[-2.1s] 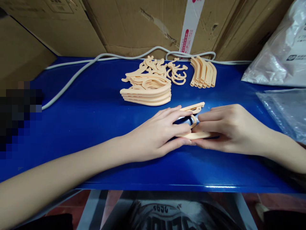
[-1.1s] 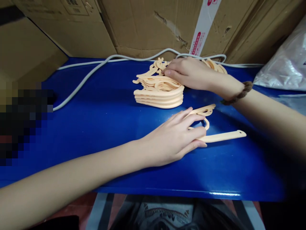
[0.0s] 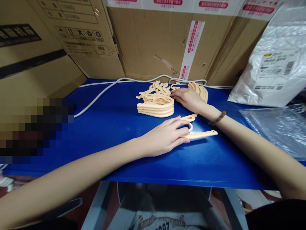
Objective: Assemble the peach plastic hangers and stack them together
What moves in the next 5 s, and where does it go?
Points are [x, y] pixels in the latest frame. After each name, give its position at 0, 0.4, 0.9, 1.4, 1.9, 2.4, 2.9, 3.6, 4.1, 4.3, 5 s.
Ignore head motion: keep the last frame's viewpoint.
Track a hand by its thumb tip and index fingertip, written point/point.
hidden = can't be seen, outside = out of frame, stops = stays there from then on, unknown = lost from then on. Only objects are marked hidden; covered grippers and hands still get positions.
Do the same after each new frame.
peach folding hanger: [189, 129] [189, 130] [190, 129] [190, 129] [189, 128] [188, 122] [185, 123] [185, 123] [186, 123] [186, 123] [190, 130]
small peach hanger clip piece: hidden hidden [169, 87] [170, 78] [204, 104] [204, 106] [208, 118] [206, 119] [207, 120] [207, 120] [216, 134]
left hand: [189, 139]/[186, 141] [188, 140]/[184, 141] [191, 140]/[188, 137] [190, 140]/[188, 137] [188, 136]/[188, 136] [187, 130]/[189, 126] [185, 131]/[184, 128] [185, 131]/[184, 128] [184, 130]/[184, 128] [183, 130]/[185, 125] [188, 137]/[189, 138]
right hand: [173, 97]/[168, 97] [171, 96]/[166, 97] [164, 87]/[166, 86] [170, 82]/[168, 76] [202, 104]/[202, 101] [205, 106]/[206, 113] [209, 117]/[214, 126] [207, 121]/[212, 130] unknown

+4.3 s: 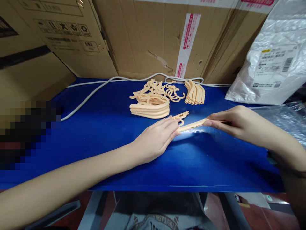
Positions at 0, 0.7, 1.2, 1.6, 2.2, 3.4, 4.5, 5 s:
peach folding hanger: [182, 124] [187, 132] [189, 137] [186, 134] [184, 136] [186, 132] [178, 143] [153, 99]
small peach hanger clip piece: [205, 121] [214, 135] [209, 134] [206, 133] [193, 141] [194, 137] [186, 138] hidden
left hand: [180, 132]/[182, 126] [184, 140]/[186, 139] [188, 145]/[185, 140] [185, 146]/[186, 135] [185, 147]/[187, 127] [173, 131]/[185, 122] [170, 148]/[182, 122] [155, 100]/[152, 90]
right hand: [204, 125]/[207, 130] [210, 144]/[224, 147] [199, 145]/[208, 146] [194, 119]/[208, 126] [187, 151]/[198, 146] [193, 128]/[192, 130] [198, 115]/[199, 120] [193, 121]/[193, 126]

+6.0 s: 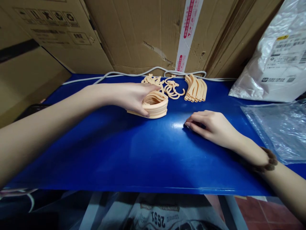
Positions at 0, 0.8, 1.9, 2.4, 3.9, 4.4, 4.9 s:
peach folding hanger: [154, 100] [154, 103] [153, 104] [153, 105] [148, 105] stops
left hand: [148, 114]/[160, 96] [147, 118]/[161, 97] [149, 119]/[162, 92] [153, 118]/[162, 93] [180, 141]/[189, 127] [179, 140]/[181, 121] [180, 140]/[180, 122]
right hand: [188, 123]/[187, 128] [188, 123]/[187, 128] [188, 123]/[187, 127] [188, 123]/[186, 127] [190, 120]/[187, 119] [192, 118]/[186, 117] [191, 117]/[185, 116]

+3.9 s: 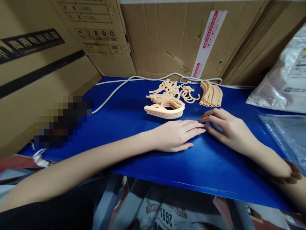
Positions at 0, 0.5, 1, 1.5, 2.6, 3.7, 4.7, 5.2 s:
peach folding hanger: [165, 108] [165, 108] [165, 108] [165, 108] [164, 109] [160, 105] stops
stack of folded peach hangers: [165, 112] [165, 112] [165, 112] [165, 112] [164, 113] [160, 110] stops
left hand: [194, 144]/[203, 131] [193, 143]/[195, 125] [193, 143]/[194, 126] [191, 138]/[199, 125] [153, 117]/[161, 89] [150, 113]/[158, 89] [195, 157]/[198, 120] [192, 151]/[188, 123]
right hand: [205, 124]/[201, 123] [206, 123]/[200, 122] [205, 122]/[199, 121] [205, 122]/[199, 122] [176, 117]/[176, 101] [171, 115]/[171, 98] [200, 142]/[201, 113] [199, 141]/[198, 119]

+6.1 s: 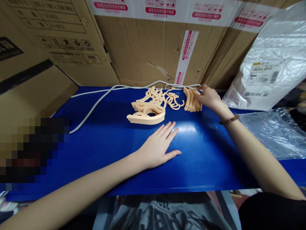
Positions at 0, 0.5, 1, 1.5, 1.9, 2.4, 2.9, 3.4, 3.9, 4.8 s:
curved peach hanger arm: hidden hidden hidden [196, 131] [191, 143] [189, 142] [188, 142] [187, 143] stops
curved peach hanger arm: hidden hidden hidden [197, 128] [190, 139] [188, 138] stops
peach hanger hook: hidden hidden hidden hidden hidden [176, 98] [195, 113] [187, 124] [187, 125] [190, 121]
left hand: [182, 153]/[178, 129] [182, 152]/[177, 129] [182, 152]/[178, 129] [181, 149]/[178, 121] [175, 142]/[175, 138] [174, 140]/[173, 137] [172, 140]/[173, 137] [171, 140]/[171, 139] [171, 143]/[169, 139] [170, 143]/[169, 140]
right hand: [194, 95]/[198, 91] [194, 95]/[200, 91] [195, 97]/[200, 93] [192, 127]/[191, 122] [183, 113]/[184, 113] [176, 99]/[179, 101] [195, 116]/[197, 118] [188, 127]/[189, 129] [190, 127]/[187, 129] [192, 125]/[192, 127]

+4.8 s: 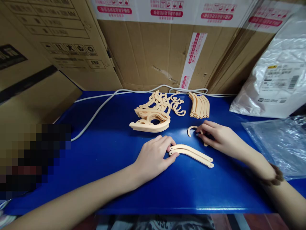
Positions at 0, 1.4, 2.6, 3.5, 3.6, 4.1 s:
curved peach hanger arm: [192, 155] [192, 156] [190, 152] [165, 166] [157, 165] [169, 159]
peach hanger hook: [196, 129] [191, 127] [189, 128] [190, 128] [193, 124] [194, 127]
left hand: [174, 152]/[173, 150] [172, 153]/[169, 150] [170, 150]/[168, 149] [176, 137]/[173, 143] [174, 137]/[173, 144] [179, 161]/[179, 149]
right hand: [198, 134]/[198, 136] [193, 132]/[193, 133] [194, 136]/[191, 135] [191, 132]/[194, 135] [191, 131]/[195, 135] [188, 135]/[190, 140]

